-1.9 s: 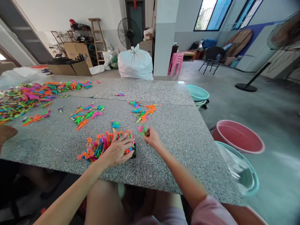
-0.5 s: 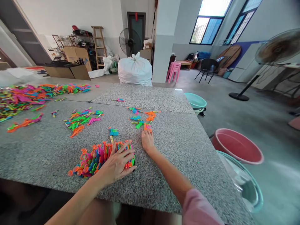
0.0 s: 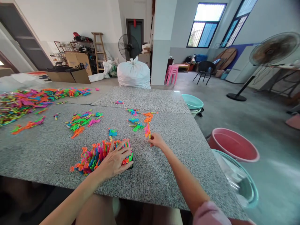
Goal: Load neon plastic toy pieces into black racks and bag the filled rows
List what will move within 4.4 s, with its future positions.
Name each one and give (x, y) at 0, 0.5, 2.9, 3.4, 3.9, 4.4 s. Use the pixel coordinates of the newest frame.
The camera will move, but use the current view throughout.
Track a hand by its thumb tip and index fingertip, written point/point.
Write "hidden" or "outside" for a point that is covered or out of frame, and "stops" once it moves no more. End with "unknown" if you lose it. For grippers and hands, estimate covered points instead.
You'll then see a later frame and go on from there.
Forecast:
orange and pink toy guns: (148, 131) (140, 146) hidden hidden hidden hidden
left hand: (132, 162)/(132, 156) (131, 161)/(132, 157) outside outside outside/(235, 218) (227, 201)/(219, 202)
right hand: (148, 141)/(148, 141) (133, 152)/(133, 150) unknown

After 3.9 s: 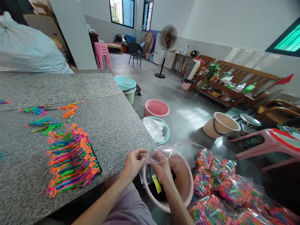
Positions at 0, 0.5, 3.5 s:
black rack filled with neon toys: (73, 160) (73, 160) (78, 208)
clear plastic bag: (164, 156) (149, 160) (66, 163)
left hand: (149, 157)/(148, 154) (141, 148)/(140, 152) (56, 199)/(64, 193)
right hand: (147, 158)/(149, 159) (156, 159)/(155, 162) (104, 171)/(103, 172)

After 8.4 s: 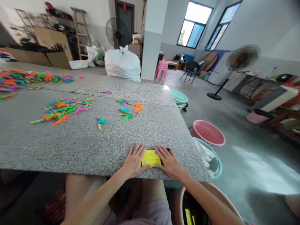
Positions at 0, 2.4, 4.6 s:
bunch of neon toy guns: (61, 109) (97, 122) hidden
blue and pink toy guns: (107, 92) (117, 103) hidden
left hand: (149, 165)/(146, 149) (118, 108)/(119, 105) (114, 125)/(104, 119)
right hand: (157, 164)/(155, 150) (152, 125)/(154, 120) unknown

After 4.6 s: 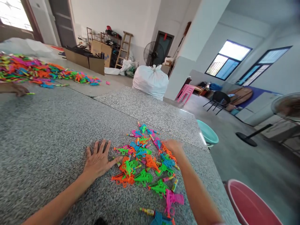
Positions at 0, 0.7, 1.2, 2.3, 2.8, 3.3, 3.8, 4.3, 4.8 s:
blue and green toy guns: (160, 219) (160, 219) (160, 219) outside outside outside outside outside outside
bunch of neon toy guns: hidden (149, 174) (156, 176) (165, 179) stops
left hand: (119, 157)/(109, 142) (111, 149)/(110, 141) (106, 146)/(108, 142) outside outside outside outside outside outside

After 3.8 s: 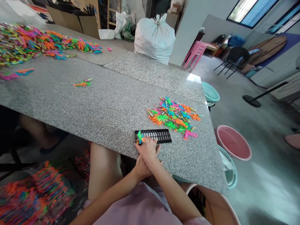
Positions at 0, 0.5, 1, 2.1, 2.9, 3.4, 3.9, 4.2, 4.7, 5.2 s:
pink toy gun: (190, 134) (190, 134) (190, 134) (165, 151) (161, 175) (163, 175) (163, 174) (164, 172) (169, 172) (172, 173)
left hand: (160, 160)/(161, 146) (159, 160)/(160, 146) (157, 159)/(159, 150) (177, 161)/(170, 160) (166, 184)/(164, 188) (166, 182)/(166, 180) (170, 186)/(167, 180) (172, 176)/(168, 176) (175, 174)/(170, 175) (174, 174)/(171, 176)
right hand: (136, 143)/(138, 140) (151, 140)/(150, 134) (196, 136)/(189, 132) (179, 160)/(177, 157) (160, 178)/(169, 191) (170, 177)/(167, 185) (171, 174)/(169, 179) (174, 174)/(171, 171) (177, 177)/(172, 169) (181, 182)/(174, 173)

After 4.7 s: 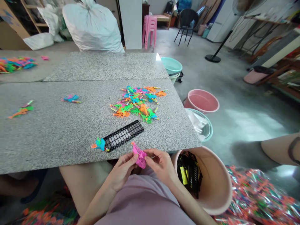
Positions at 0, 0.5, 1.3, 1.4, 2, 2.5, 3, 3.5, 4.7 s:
pink toy gun: (140, 156) (138, 156) (138, 152) (138, 152) (134, 151) (134, 150) (135, 149) (134, 147) hidden
left hand: (140, 155)/(141, 158) (138, 157)/(141, 159) (138, 153)/(140, 155) (138, 153)/(140, 154) (137, 153)/(140, 153) (137, 152)/(141, 154) (138, 151)/(137, 152) (137, 149)/(134, 152) (130, 159)/(127, 149)
right hand: (144, 157)/(140, 153) (143, 160)/(137, 156) (142, 159)/(140, 155) (142, 159)/(141, 155) (140, 161)/(135, 154) stops

